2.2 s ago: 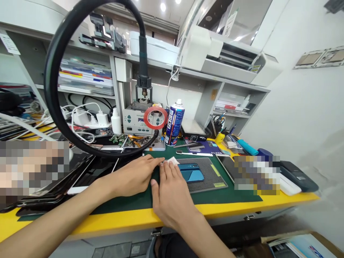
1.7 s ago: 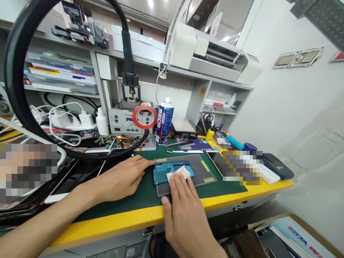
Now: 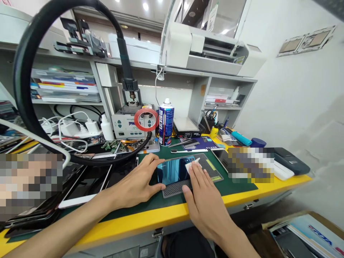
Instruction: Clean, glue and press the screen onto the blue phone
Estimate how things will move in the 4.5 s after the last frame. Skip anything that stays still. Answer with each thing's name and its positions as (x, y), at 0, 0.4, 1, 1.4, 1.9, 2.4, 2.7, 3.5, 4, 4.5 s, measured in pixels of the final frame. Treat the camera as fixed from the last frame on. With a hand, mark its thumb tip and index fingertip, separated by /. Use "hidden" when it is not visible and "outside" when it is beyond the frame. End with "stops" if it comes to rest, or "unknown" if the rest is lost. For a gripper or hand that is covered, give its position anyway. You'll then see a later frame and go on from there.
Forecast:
blue phone: (177, 171) (170, 172) (177, 170) (179, 171) (175, 173) (174, 171) (172, 171) (179, 168) (176, 169) (175, 171)
small white cleaning wipe: (193, 166) (188, 160) (163, 163) (165, 173) (186, 171) (194, 165) (190, 158) (164, 161) (163, 173) (178, 173)
left hand: (166, 185)/(169, 162) (165, 184)/(164, 160) (148, 181)/(160, 161) (155, 193)/(162, 162) (159, 191)/(161, 162) (163, 185)/(161, 161) (162, 184)/(160, 161) (148, 182)/(158, 160) (145, 192)/(158, 165) (160, 198)/(163, 166)
right hand: (184, 188)/(188, 167) (179, 171)/(183, 160) (147, 180)/(150, 165) (144, 207)/(153, 179) (172, 196)/(176, 175) (186, 179)/(189, 164) (182, 168)/(187, 158) (151, 176)/(158, 162) (143, 198)/(150, 174) (171, 199)/(174, 175)

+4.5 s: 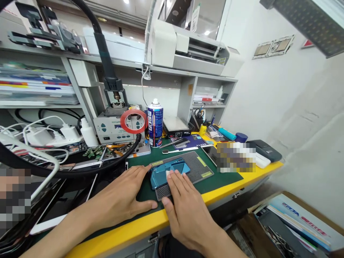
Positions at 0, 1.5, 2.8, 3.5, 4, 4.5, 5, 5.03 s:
small white cleaning wipe: (170, 174) hidden (180, 172) (191, 176) (192, 176) (199, 170) (198, 174) (195, 173)
left hand: (154, 203)/(155, 168) (156, 198)/(155, 168) (154, 192)/(153, 167) (155, 186)/(157, 157) (155, 187)/(160, 163) (157, 186)/(154, 162) (175, 177)/(172, 169) (177, 175)/(174, 172)
right hand: (166, 201)/(166, 177) (172, 165)/(178, 155) (164, 198)/(165, 176) (189, 182)/(187, 170) (190, 180)/(189, 170) (202, 168)/(201, 166) (205, 167)/(197, 162) (202, 166)/(194, 161)

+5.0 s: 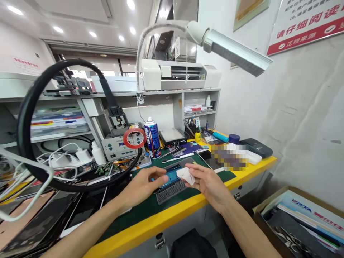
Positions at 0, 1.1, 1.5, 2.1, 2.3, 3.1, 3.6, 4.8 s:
blue phone: (171, 176) (171, 176) (171, 176) (171, 176) (171, 176) (171, 176) (171, 176) (159, 168)
small white cleaning wipe: (185, 175) (153, 164) (156, 166) (156, 165) (157, 163) (151, 161) (159, 155) (168, 157)
left hand: (168, 177)/(168, 176) (153, 161)/(153, 163) (151, 162)/(154, 163) (152, 162)/(155, 160) (154, 163)/(156, 163) (149, 165)/(153, 160) (155, 173)/(157, 165) (155, 171)/(149, 179)
right hand: (189, 168)/(185, 165) (152, 161)/(154, 166) (156, 163)/(153, 162) (155, 163)/(155, 166) (155, 161)/(156, 163) (151, 169)/(147, 155) (160, 154)/(160, 157) (169, 160)/(166, 158)

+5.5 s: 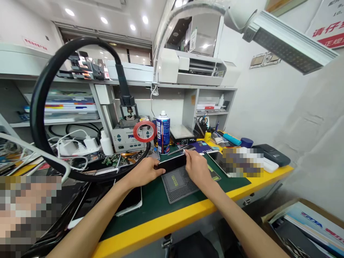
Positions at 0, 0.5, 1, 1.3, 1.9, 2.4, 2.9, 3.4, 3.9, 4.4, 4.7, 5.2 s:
blue phone: (173, 163) (178, 162) (175, 165) (178, 165) (178, 165) (177, 165) (179, 163) (172, 167) (177, 163) (174, 165) (176, 164) (179, 161)
small white cleaning wipe: (185, 151) (160, 161) (189, 154) (165, 165) (195, 156) (176, 161) (174, 163) (182, 159) (166, 166) (180, 158) (189, 153) (165, 163)
left hand: (166, 169)/(154, 172) (161, 171)/(158, 176) (167, 172)/(157, 177) (163, 173)/(159, 179) (167, 173)/(163, 180) (166, 173)/(161, 180) (166, 173)/(160, 179) (166, 173)/(159, 179) (159, 175)/(156, 177) (167, 171)/(159, 177) (168, 170)/(156, 176) (163, 171)/(159, 177)
right hand: (189, 153)/(184, 151) (167, 171)/(159, 160) (191, 162)/(187, 153) (172, 175)/(165, 163) (198, 162)/(193, 155) (179, 171)/(172, 162) (177, 173)/(169, 162) (184, 168)/(177, 159) (170, 177)/(160, 165) (183, 168)/(175, 157) (193, 160)/(187, 152) (168, 175)/(160, 162)

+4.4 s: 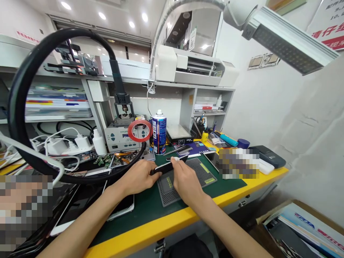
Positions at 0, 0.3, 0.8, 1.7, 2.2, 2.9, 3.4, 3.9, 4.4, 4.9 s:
blue phone: (168, 167) (169, 166) (173, 163) (171, 165) (173, 163) (169, 165) (172, 163) (169, 166) (167, 167) (174, 163)
small white cleaning wipe: (175, 159) (185, 153) (159, 164) (188, 151) (160, 165) (185, 153) (159, 164) (184, 153) (176, 157) (161, 164)
right hand: (177, 169)/(170, 158) (188, 161)/(182, 153) (161, 177)/(154, 164) (191, 156)/(185, 151) (160, 175)/(154, 165) (187, 158)/(182, 153) (160, 177)/(154, 164) (186, 159)/(181, 152) (177, 165)/(172, 157) (163, 176)/(156, 163)

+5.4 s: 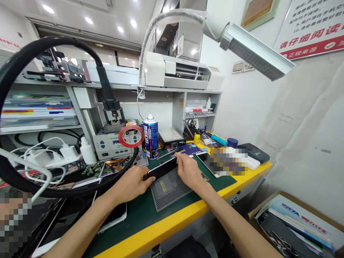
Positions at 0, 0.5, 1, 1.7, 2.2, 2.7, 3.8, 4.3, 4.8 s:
small white cleaning wipe: (177, 154) (180, 156) (180, 160) (181, 166) (180, 164) (180, 163) (181, 158) (182, 157) (182, 153)
left hand: (156, 176)/(143, 182) (156, 176)/(143, 182) (156, 170)/(153, 170) (152, 167)/(154, 164) (146, 167)/(143, 170) (156, 168)/(154, 172) (156, 172)/(149, 183) (157, 172)/(147, 183) (156, 172)/(146, 183)
right hand: (180, 158)/(175, 154) (174, 162)/(176, 166) (176, 160)/(177, 166) (180, 163)/(181, 164) (179, 160)/(178, 160) (178, 159)/(177, 159) (180, 159)/(176, 155) (179, 160)/(177, 155) (182, 152)/(182, 154)

